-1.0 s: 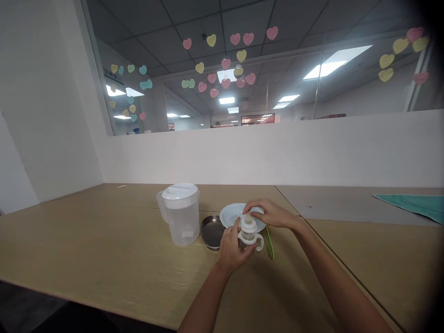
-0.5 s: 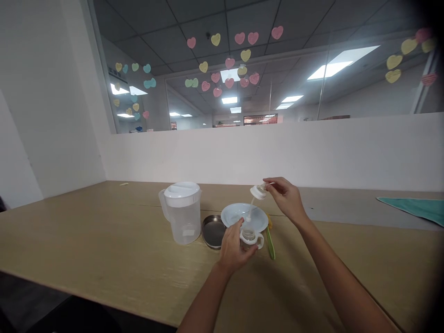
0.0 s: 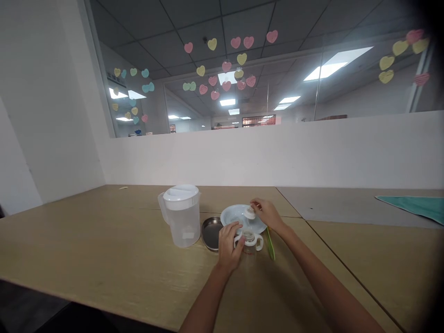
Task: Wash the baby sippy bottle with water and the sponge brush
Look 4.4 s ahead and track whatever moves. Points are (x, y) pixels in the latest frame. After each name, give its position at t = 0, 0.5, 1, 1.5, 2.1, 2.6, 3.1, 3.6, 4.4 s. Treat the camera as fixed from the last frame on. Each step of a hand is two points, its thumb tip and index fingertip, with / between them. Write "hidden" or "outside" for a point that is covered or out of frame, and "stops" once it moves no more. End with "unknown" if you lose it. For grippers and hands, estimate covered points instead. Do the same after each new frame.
white screw collar ring: (249, 214) (244, 216) (252, 206) (248, 209) (235, 218) (233, 218) (232, 226) (241, 227) (241, 227)
clear silicone nipple: (251, 208) (249, 216) (257, 204) (251, 204) (238, 213) (253, 207) (247, 218) (240, 217) (240, 217)
clear straw with white weight: (244, 224) (234, 222) (237, 219) hidden hidden hidden hidden hidden hidden
translucent pitcher with white lid: (183, 216) (183, 216) (183, 216) (183, 216) (183, 216) (183, 216) (183, 216) (183, 215) (205, 205)
left hand: (244, 236)/(244, 226) (234, 229)/(242, 228) (235, 219)/(240, 226) (230, 219)/(231, 212) (238, 224)/(234, 211) (236, 222)/(233, 214) (234, 225)/(232, 221) (204, 215)/(183, 213) (213, 218)/(196, 206)
right hand: (253, 205)/(250, 204) (250, 208)/(250, 210) (259, 198)/(258, 199) (251, 200)/(251, 201) (237, 216)/(231, 208) (250, 206)/(253, 211) (252, 222)/(252, 218) (256, 232)/(256, 241) (257, 235)/(256, 245)

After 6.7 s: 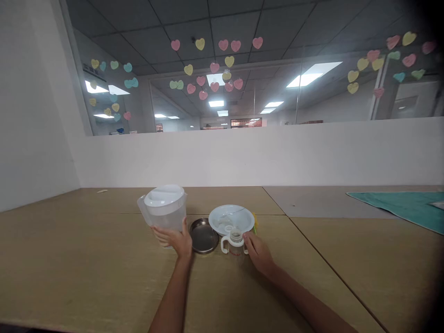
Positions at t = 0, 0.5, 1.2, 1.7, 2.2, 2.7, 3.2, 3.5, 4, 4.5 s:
clear straw with white weight: hidden hidden hidden (211, 210) (216, 218) (217, 220) (199, 219) (202, 230) (202, 230) (197, 238)
yellow sponge brush with green handle: (257, 228) (257, 228) (262, 229) (279, 216) (250, 203) (244, 195) (240, 195) (247, 204) (247, 211) (252, 191)
left hand: (185, 217)/(153, 225) (188, 218)/(161, 220) (222, 218)/(222, 221) (219, 214)/(220, 209) (222, 215)/(220, 214) (221, 216)/(220, 216) (200, 210)/(198, 208) (202, 222)/(202, 220) (204, 224)/(204, 224) (225, 208)/(224, 208)
right hand: (245, 235)/(244, 245) (244, 236)/(242, 244) (255, 236)/(256, 235) (273, 220)/(268, 218) (252, 225)/(249, 221) (252, 228)/(248, 223) (254, 227)/(251, 222) (257, 232)/(252, 224) (260, 233)/(255, 224) (262, 224)/(257, 216)

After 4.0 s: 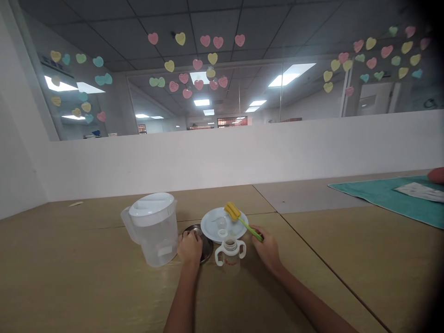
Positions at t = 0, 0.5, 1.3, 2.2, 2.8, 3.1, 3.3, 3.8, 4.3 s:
clear silicone nipple: (221, 223) (220, 219) (225, 199) (203, 210) (209, 212) (207, 216) (210, 213) (214, 211) (196, 240)
clear straw with white weight: (194, 239) (190, 249) stops
yellow sponge brush with green handle: (244, 223) (245, 214) (249, 207) (254, 215) (253, 208) (241, 210) (246, 207) (237, 233) (240, 226)
left hand: (197, 233)/(196, 233) (218, 213)/(216, 212) (226, 201)/(227, 203) (207, 213)/(208, 198) (212, 218)/(212, 204) (210, 220)/(211, 207) (214, 219)/(216, 200) (223, 209)/(225, 198) (200, 230)/(198, 230)
right hand: (255, 237)/(250, 227) (257, 227)/(251, 218) (261, 215)/(254, 210) (264, 220)/(262, 222) (265, 218)/(266, 219) (250, 217)/(251, 217) (251, 217)/(252, 220) (247, 228)/(254, 237) (254, 224)/(259, 234)

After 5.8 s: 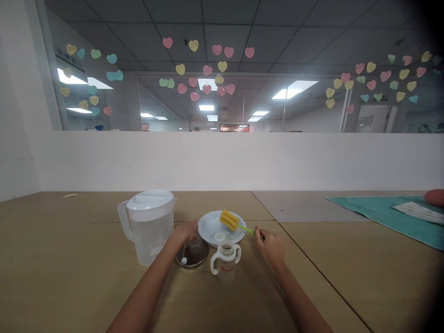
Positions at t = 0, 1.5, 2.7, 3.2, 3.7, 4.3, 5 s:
white screw collar ring: (219, 238) (219, 238) (229, 216) (202, 219) (200, 232) (197, 247) (199, 245)
yellow sponge brush with green handle: (243, 228) (249, 225) (248, 221) (242, 229) (240, 234) stops
left hand: (194, 241)/(198, 229) (192, 241)/(194, 239) (231, 220)/(228, 220) (202, 219)/(201, 217) unknown
right hand: (257, 227)/(258, 238) (265, 226)/(263, 235) (264, 225)/(260, 230) (258, 228)/(256, 237) stops

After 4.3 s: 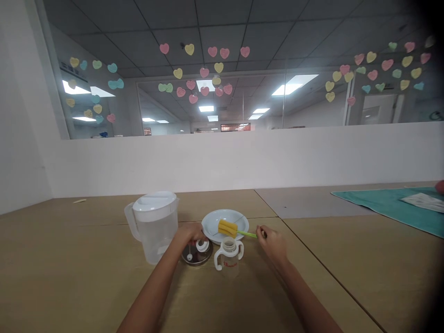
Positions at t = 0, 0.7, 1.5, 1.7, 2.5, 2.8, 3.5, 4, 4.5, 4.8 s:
clear baby bottle with white handles: (230, 255) (230, 255) (230, 255) (230, 255) (230, 255) (230, 255) (230, 255) (230, 255) (232, 248) (218, 209)
yellow sponge brush with green handle: (242, 232) (242, 233) (242, 233) (242, 234) (242, 234) (241, 234) (241, 234) (244, 228) (255, 217) (256, 213)
left hand: (207, 242)/(201, 243) (205, 239)/(197, 243) (202, 242)/(199, 245) (200, 244)/(201, 246) (202, 242)/(196, 246) (201, 241)/(195, 247) (202, 243)/(199, 245) (211, 246)/(213, 239) (232, 254)/(234, 233) (224, 216)/(220, 201)
right hand: (259, 227)/(260, 234) (258, 227)/(259, 235) (258, 228)/(259, 236) (258, 228)/(259, 236) (258, 228)/(258, 236) (258, 228)/(258, 236) (257, 229)/(257, 236) (262, 225)/(260, 233) (268, 218)/(263, 230) (263, 215)/(256, 227)

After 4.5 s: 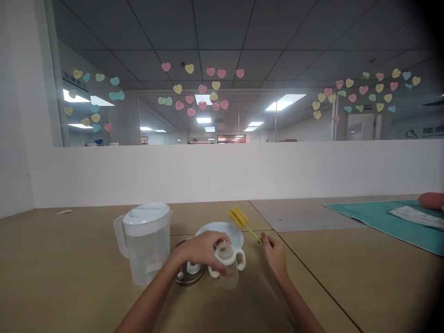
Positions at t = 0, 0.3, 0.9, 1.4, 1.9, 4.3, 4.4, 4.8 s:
clear baby bottle with white handles: (227, 265) (212, 222) (223, 239) (211, 221) (233, 276) stops
clear straw with white weight: (181, 272) (181, 272) (181, 272) (181, 272) (181, 272) (176, 273) (174, 268) (217, 235)
yellow sponge brush with green handle: (250, 230) (251, 227) (238, 245) (264, 235) (250, 260) stops
left hand: (226, 272)/(229, 249) (219, 230)/(215, 213) (222, 243)/(232, 231) (215, 224)/(211, 204) (239, 284)/(240, 242) (197, 244)/(193, 246) (192, 240)/(191, 240) (218, 227)/(220, 230)
right hand: (263, 232)/(259, 245) (258, 229)/(251, 242) (245, 245)/(247, 249) (270, 241)/(269, 247) (253, 262)/(255, 268) (253, 237)/(251, 236) (254, 236)/(252, 236) (271, 226)/(269, 226)

